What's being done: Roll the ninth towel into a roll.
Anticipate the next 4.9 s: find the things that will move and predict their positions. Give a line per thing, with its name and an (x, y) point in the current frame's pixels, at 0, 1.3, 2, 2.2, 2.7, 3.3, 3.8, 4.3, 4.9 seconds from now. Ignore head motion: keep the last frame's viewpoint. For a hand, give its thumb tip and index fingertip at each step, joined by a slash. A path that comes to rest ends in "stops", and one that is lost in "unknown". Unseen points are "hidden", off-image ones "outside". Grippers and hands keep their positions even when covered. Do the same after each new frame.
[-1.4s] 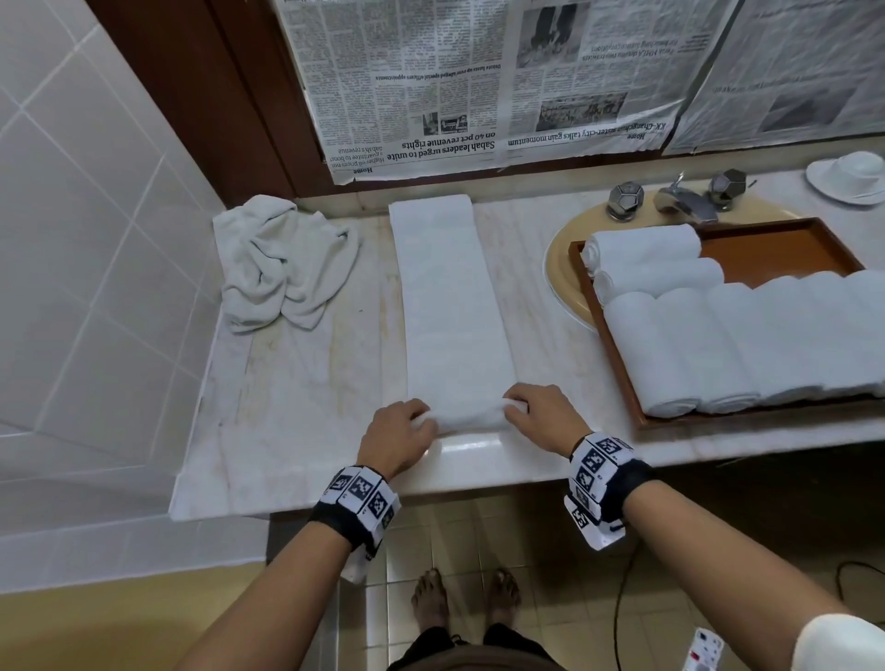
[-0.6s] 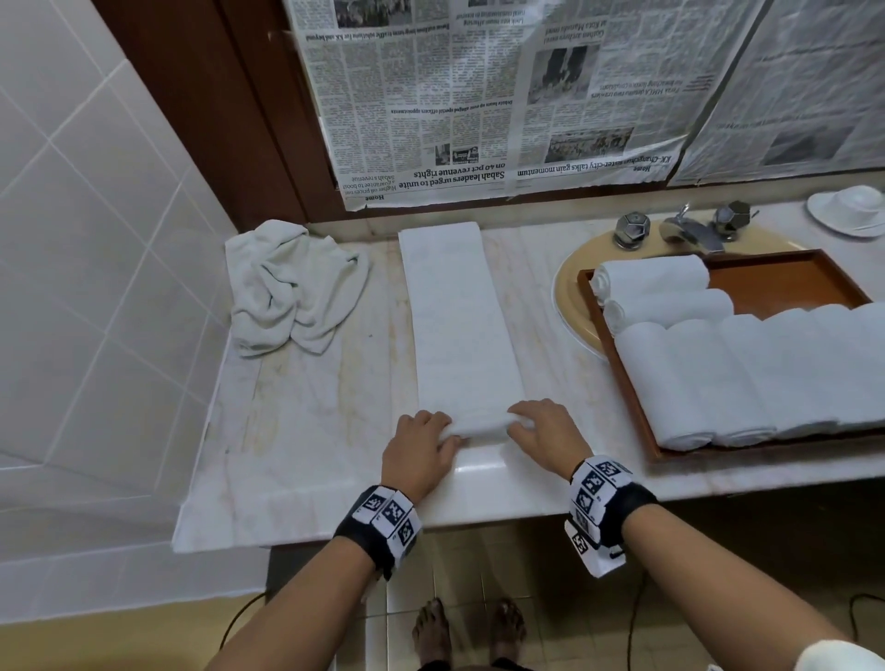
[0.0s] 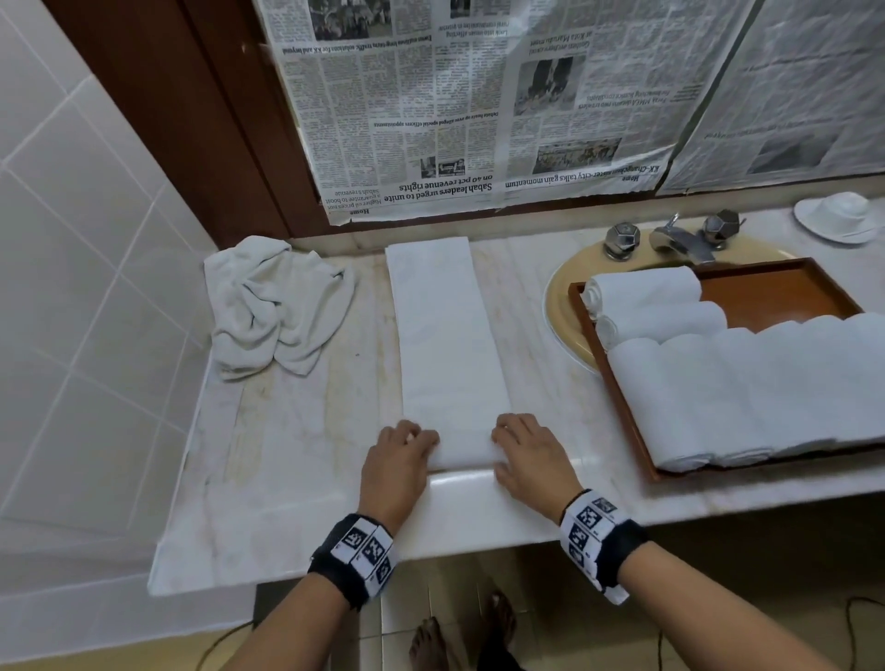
white hand towel: (448, 357) (448, 347) (449, 354) (449, 354) (449, 353) (458, 365) (458, 366) (463, 370) (465, 377)
left hand: (429, 450)/(433, 441) (439, 440)/(429, 415) (431, 428)/(412, 446) (428, 424)/(411, 410) (436, 445)/(433, 414) (432, 417)/(417, 422) (444, 429)/(426, 407) (444, 425)/(437, 412) (460, 450)/(447, 417)
right hand: (503, 479)/(499, 451) (489, 433)/(486, 412) (485, 433)/(490, 426) (483, 448)/(481, 421) (491, 423)/(484, 411) (483, 423)/(493, 424) (482, 452)/(487, 423) (486, 411)/(499, 416) (487, 409)/(503, 424)

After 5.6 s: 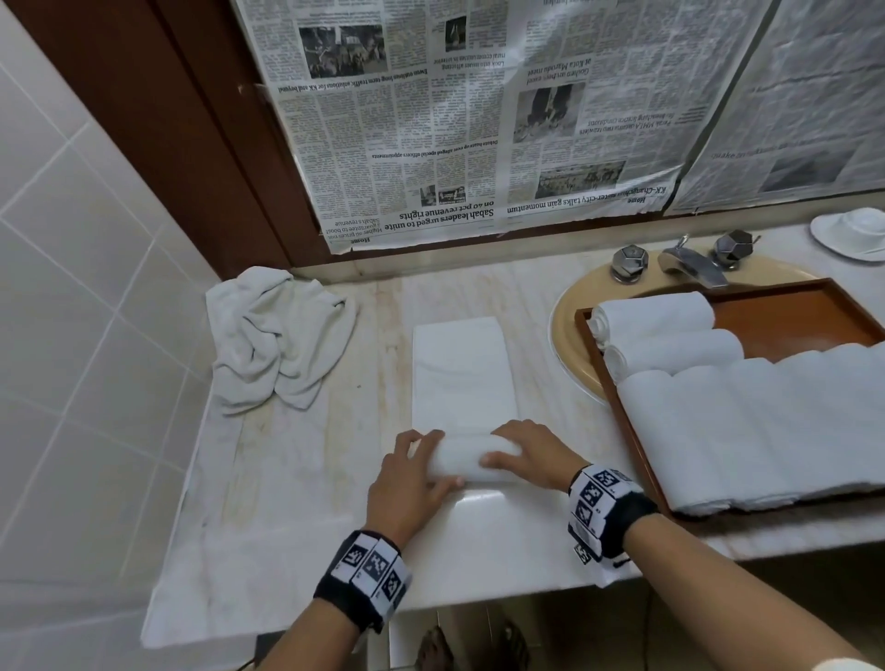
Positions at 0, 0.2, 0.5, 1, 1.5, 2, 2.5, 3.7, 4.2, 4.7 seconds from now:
white hand towel: (463, 408) (469, 421) (462, 421) (466, 432) (458, 435) (460, 444) (467, 450) (469, 460) (471, 479) (471, 481)
left hand: (464, 474)/(441, 432) (461, 487)/(440, 442) (458, 472)/(445, 450) (462, 490)/(447, 452) (462, 465)/(442, 457) (460, 477)/(445, 448) (466, 493)/(447, 446) (462, 476)/(444, 435) (456, 494)/(444, 462) (463, 485)/(445, 467)
right hand: (481, 458)/(490, 449) (485, 454)/(495, 456) (478, 484)/(482, 438) (482, 484)/(486, 460) (480, 482)/(486, 443) (478, 475)/(494, 434) (482, 480)/(496, 461) (485, 482)/(493, 439) (496, 501)/(491, 435) (494, 502)/(502, 461)

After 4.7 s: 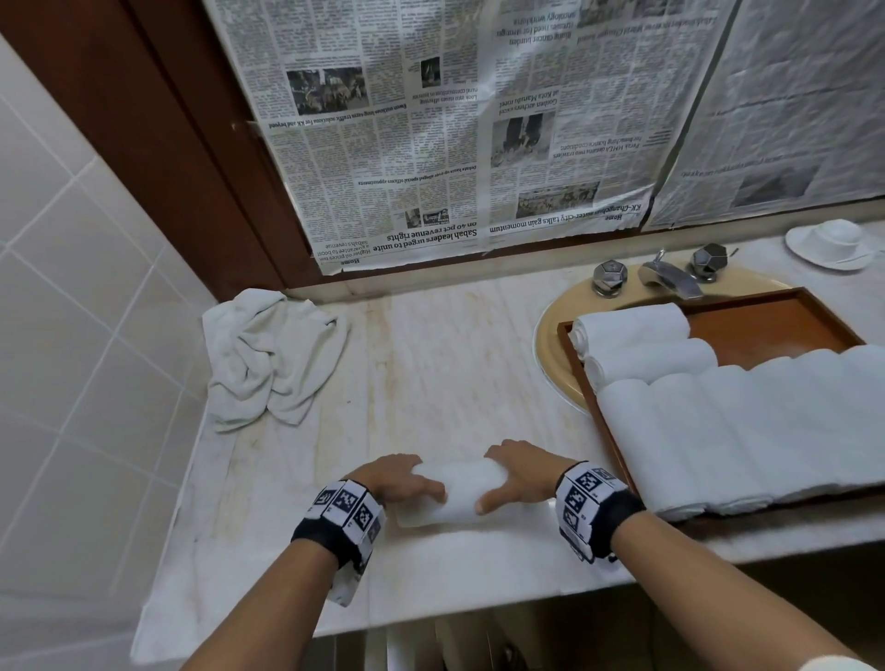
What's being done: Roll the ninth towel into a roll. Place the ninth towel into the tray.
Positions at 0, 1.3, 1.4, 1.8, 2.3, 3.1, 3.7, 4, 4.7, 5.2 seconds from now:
white hand towel: (455, 491) (596, 399) (628, 388) (742, 349) (741, 346) (728, 355) stops
left hand: (446, 495)/(430, 478) (587, 429)/(582, 378) (626, 414)/(616, 364) (763, 368)/(737, 319) (766, 356)/(728, 331) (749, 346)/(716, 323) (699, 359)/(651, 324) (679, 417)/(608, 374) (717, 431)/(620, 395) (721, 440)/(625, 408)
right hand: (476, 511)/(486, 471) (631, 416)/(625, 364) (671, 404)/(659, 353) (811, 357)/(786, 312) (807, 348)/(778, 319) (777, 341)/(762, 310) (821, 344)/(830, 326) (880, 399)/outside outside outside

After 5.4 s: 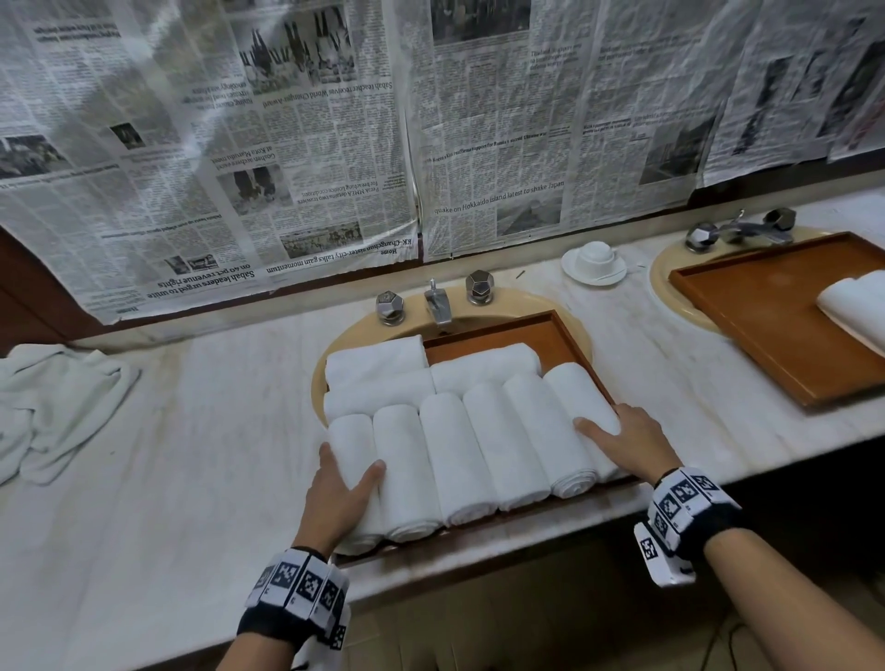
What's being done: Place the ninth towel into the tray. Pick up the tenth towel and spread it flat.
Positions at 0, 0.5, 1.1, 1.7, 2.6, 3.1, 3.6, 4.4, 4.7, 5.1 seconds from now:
off-white hand towel: (55, 407) (55, 407) (55, 407) (55, 407) (55, 407) (55, 407) (86, 416) (103, 522) (122, 581) (166, 595)
left hand: (382, 460)/(339, 444) (379, 459)/(336, 455) (368, 455)/(329, 448) (247, 472)/(217, 454) (50, 485)/(17, 473) (15, 472)/outside (23, 422)/(11, 399) (30, 570)/(35, 539) (63, 612)/(64, 612) (92, 475)/(114, 438)
right hand: (575, 419)/(602, 424) (575, 417)/(605, 416) (562, 401)/(595, 381) (367, 438)/(405, 385) (94, 452)/(134, 399) (60, 432)/(100, 396) (81, 395)/(115, 368) (97, 473)/(107, 468) (107, 519)/(106, 509) (140, 543)/(144, 519)

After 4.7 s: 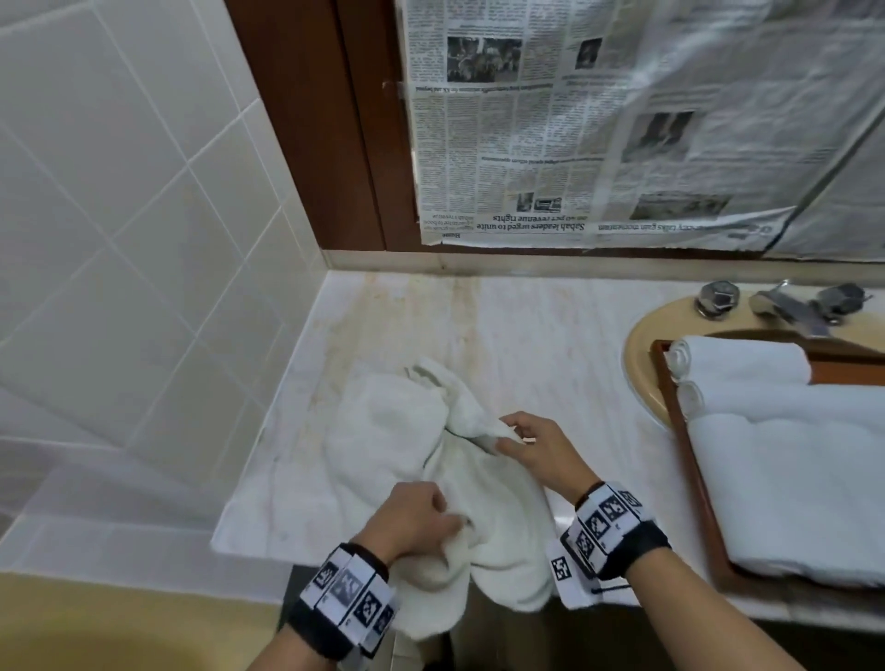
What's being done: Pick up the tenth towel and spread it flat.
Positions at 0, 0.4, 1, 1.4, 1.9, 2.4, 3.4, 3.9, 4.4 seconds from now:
off-white hand towel: (437, 491) (456, 515) (459, 535) (482, 526) (488, 529) (482, 519) (485, 506) (479, 490) (479, 456)
left hand: (463, 516)/(448, 513) (438, 388)/(451, 358) (403, 426)/(403, 430) (326, 369)/(343, 370) (303, 364)/(291, 367) (262, 333)/(249, 333) (236, 318)/(229, 318) (266, 313)/(264, 319) (306, 274)/(307, 280)
right hand: (493, 441)/(493, 432) (521, 475)/(513, 450) (566, 491)/(575, 493) (604, 469)/(630, 465) (697, 425)/(719, 442) (754, 404)/(804, 432) (811, 353)/(812, 360) (750, 343)/(768, 361) (694, 293)/(706, 298)

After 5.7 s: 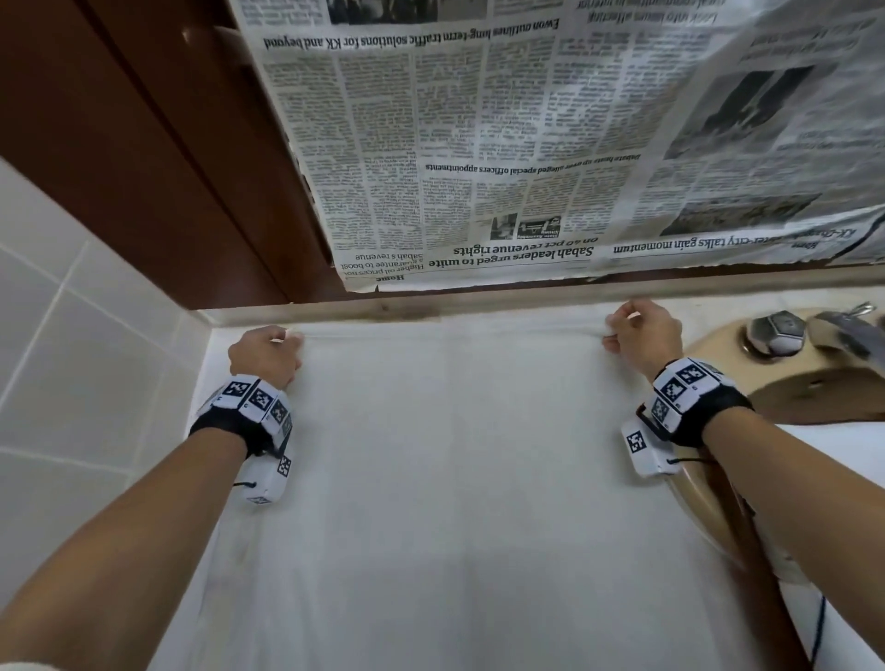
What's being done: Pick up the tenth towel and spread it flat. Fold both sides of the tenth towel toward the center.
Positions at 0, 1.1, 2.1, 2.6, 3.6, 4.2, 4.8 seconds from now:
off-white hand towel: (470, 498) (459, 510) (459, 510) (459, 510) (459, 510) (440, 491) (441, 486)
left hand: (297, 332)/(296, 338) (388, 390)/(375, 361) (415, 520)/(401, 464) (397, 574)/(384, 509) (575, 419)/(581, 397) (627, 374)/(631, 378) (627, 372)/(633, 374)
right hand: (616, 316)/(617, 322) (517, 383)/(531, 347) (512, 495)/(518, 445) (527, 548)/(527, 487) (673, 532)/(675, 528) (656, 527)/(667, 528) (676, 506)/(681, 502)

